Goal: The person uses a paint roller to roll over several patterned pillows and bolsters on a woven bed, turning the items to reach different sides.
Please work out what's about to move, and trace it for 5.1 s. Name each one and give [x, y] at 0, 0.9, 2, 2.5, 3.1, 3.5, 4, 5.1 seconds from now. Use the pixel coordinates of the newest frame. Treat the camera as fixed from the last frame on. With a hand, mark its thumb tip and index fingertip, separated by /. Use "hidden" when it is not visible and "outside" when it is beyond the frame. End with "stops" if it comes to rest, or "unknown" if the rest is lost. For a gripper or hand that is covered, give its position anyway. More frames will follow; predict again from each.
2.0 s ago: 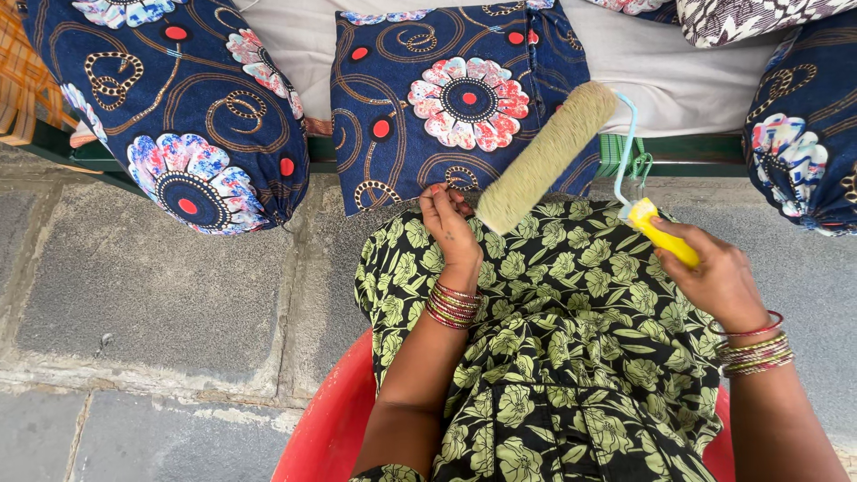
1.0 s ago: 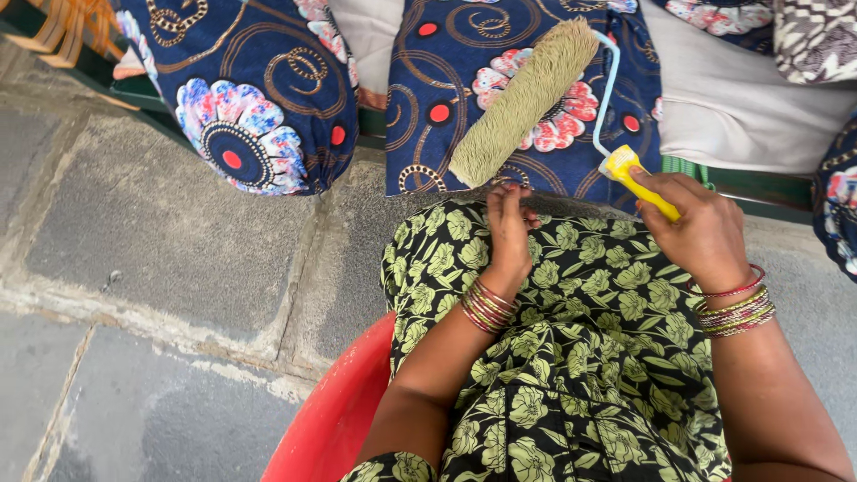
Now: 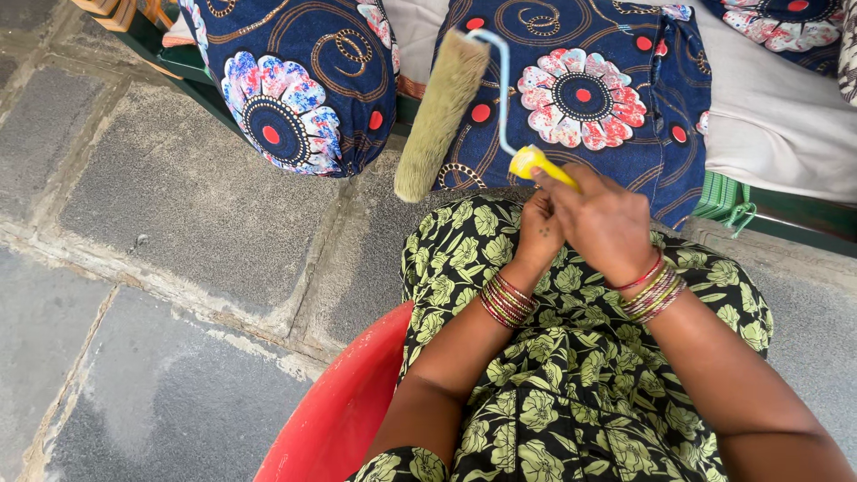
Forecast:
paint roller with yellow handle: [443, 114] [553, 130] [598, 117] [518, 89] [447, 103] [465, 102] [458, 51] outside
left hand: [570, 195]/[574, 199] [593, 222]/[578, 201] [561, 197]/[564, 196] [565, 185]/[568, 197] [590, 198]/[598, 216] [544, 180]/[558, 196] [531, 175]/[546, 183] [535, 174]/[550, 205]
right hand: [555, 198]/[537, 172] [683, 225]/[672, 204] [716, 229]/[719, 201] [632, 191]/[624, 160] [562, 184]/[542, 156] [583, 182]/[571, 152] [563, 130]/[553, 100] [544, 44]/[544, 14]

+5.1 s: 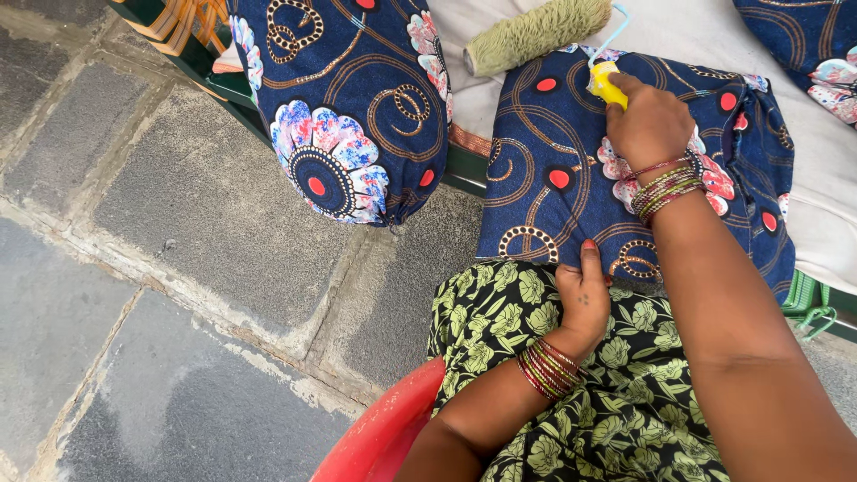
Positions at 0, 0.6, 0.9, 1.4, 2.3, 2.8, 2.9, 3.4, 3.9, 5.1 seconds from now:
paint roller with yellow handle: [544, 32] [583, 26] [604, 45] [621, 95] [662, 195] [639, 133] [637, 126] [625, 73] [611, 42] [629, 108]
left hand: [588, 243]/[601, 277] [587, 244]/[598, 282] [588, 248]/[603, 272] [613, 255]/[613, 283] [569, 258]/[579, 277] [592, 269]/[593, 306] [618, 282]/[602, 312] [628, 253]/[622, 247] stops
right hand: [611, 107]/[614, 77] [630, 119]/[640, 92] [650, 156]/[663, 124] [669, 223]/[682, 186] [729, 353]/[744, 312] [709, 268]/[724, 231] [710, 257]/[722, 221] [687, 181]/[699, 149] [652, 131]/[662, 106] [663, 244]/[679, 207]

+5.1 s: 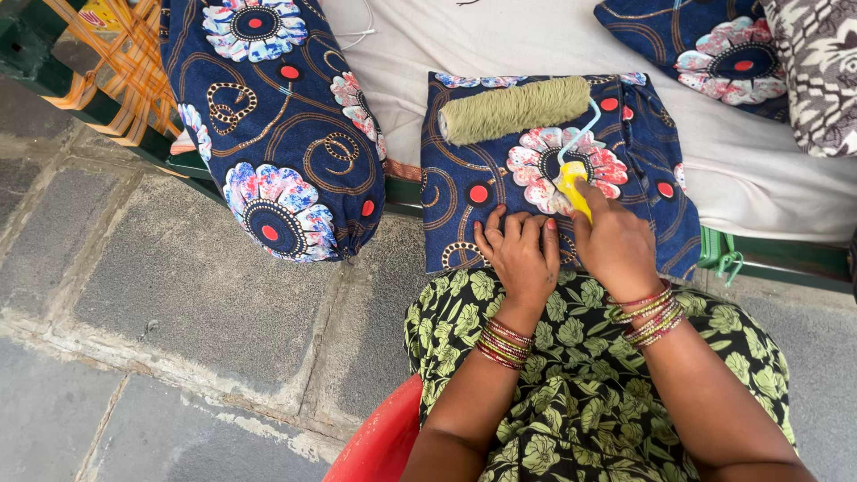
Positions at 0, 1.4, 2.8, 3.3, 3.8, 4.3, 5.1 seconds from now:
paint roller with yellow handle: [521, 110] [597, 217] [639, 204] [618, 202] [547, 203] [509, 144] [418, 143]
navy floral square pillow: [557, 171] [551, 171] [564, 131] [501, 68] [420, 40] [275, 51] [272, 101]
left hand: [551, 224]/[545, 221] [578, 298]/[576, 283] [593, 139]/[585, 139] [557, 58]/[567, 54] [523, 31]/[519, 19] [336, 32]/[353, 67] [338, 106]/[350, 126]
right hand: [576, 215]/[581, 182] [700, 325]/[715, 287] [752, 296]/[774, 260] [728, 282]/[747, 246] [667, 260]/[684, 226] [611, 223]/[620, 190] [526, 199]/[527, 168]

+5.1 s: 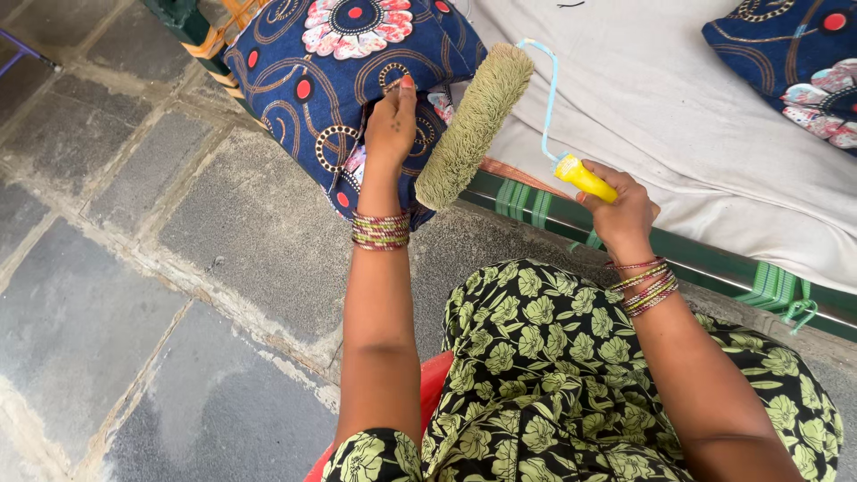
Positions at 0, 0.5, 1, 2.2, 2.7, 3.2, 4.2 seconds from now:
paint roller with yellow handle: [478, 125] [602, 98] outside outside outside [678, 177] [706, 143]
navy floral square pillow: [345, 64] [334, 35] stops
grey and white patterned pillow: outside outside outside outside outside [809, 202] [775, 222]
left hand: [407, 78]/[415, 98] [557, 75]/[538, 49] [669, 99]/[641, 91] outside [706, 148]/[710, 174] [544, 218]/[555, 233] [662, 253]/[657, 227]
right hand: [579, 197]/[586, 166] [664, 216]/[685, 188] [838, 240]/outside outside outside [695, 330]/[711, 297] [684, 285]/[720, 252]

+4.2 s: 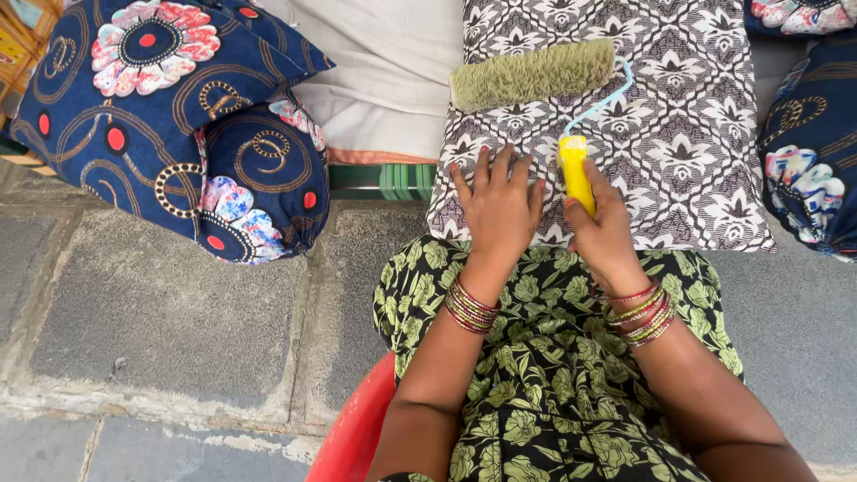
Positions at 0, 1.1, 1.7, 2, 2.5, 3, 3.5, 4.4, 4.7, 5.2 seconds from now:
paint roller with yellow handle: [538, 74] outside outside outside outside [515, 18] [524, 64] [500, 69] [503, 100] [493, 109]
grey and white patterned pillow: [609, 118] [595, 62] [582, 51] [596, 58] [597, 71] [603, 85] [600, 97] [594, 107] [593, 117] [592, 117]
left hand: [539, 182]/[527, 160] [530, 173]/[521, 143] [522, 171]/[516, 144] [524, 174]/[519, 148] [532, 178]/[523, 150] [532, 187]/[523, 155] [533, 195]/[519, 162] [534, 211]/[520, 175] [532, 227]/[524, 196] [515, 231]/[504, 207]
right hand: [569, 205]/[587, 166] [522, 45]/[532, 4] [511, 20]/outside [513, 38]/outside [525, 80]/[529, 33] [544, 119]/[554, 80] [565, 187]/[574, 141] [547, 188]/[553, 142] [561, 234]/[566, 183] [561, 245]/[560, 193]

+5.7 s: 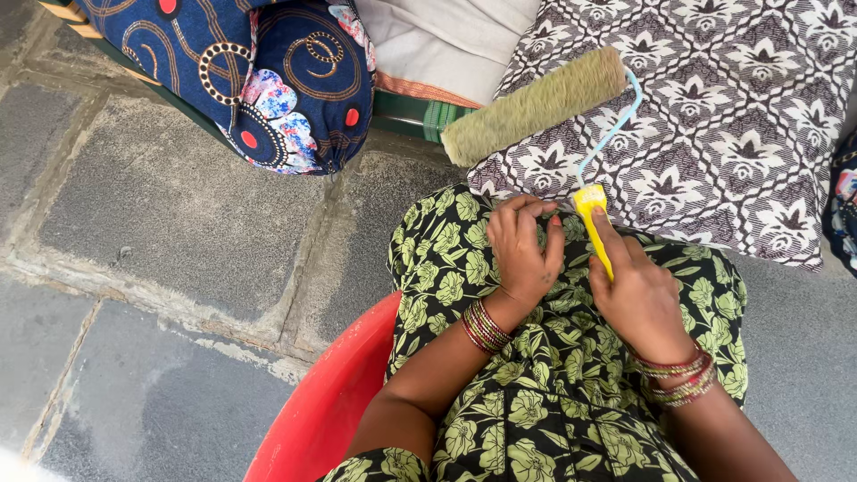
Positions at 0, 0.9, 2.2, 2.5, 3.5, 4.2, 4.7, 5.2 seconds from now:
paint roller with yellow handle: [540, 104] [516, 104] [654, 188] [714, 220] [804, 218] [631, 144] [529, 108] [494, 118]
grey and white patterned pillow: [669, 118] [669, 115] [663, 109] [689, 116] [680, 102] [713, 107] [684, 107] [684, 107]
left hand: [555, 221]/[549, 203] [567, 244]/[567, 233] [572, 214]/[577, 209] [652, 195]/[664, 186] [674, 186]/[679, 166] [572, 194]/[551, 163] [523, 224]/[504, 194] [588, 270]/[590, 250]
right hand: [595, 261]/[600, 211] [578, 216]/[608, 192] [799, 254]/[817, 222] outside outside [807, 187]/[814, 161] [661, 140]/[667, 113] [602, 146]/[606, 121]

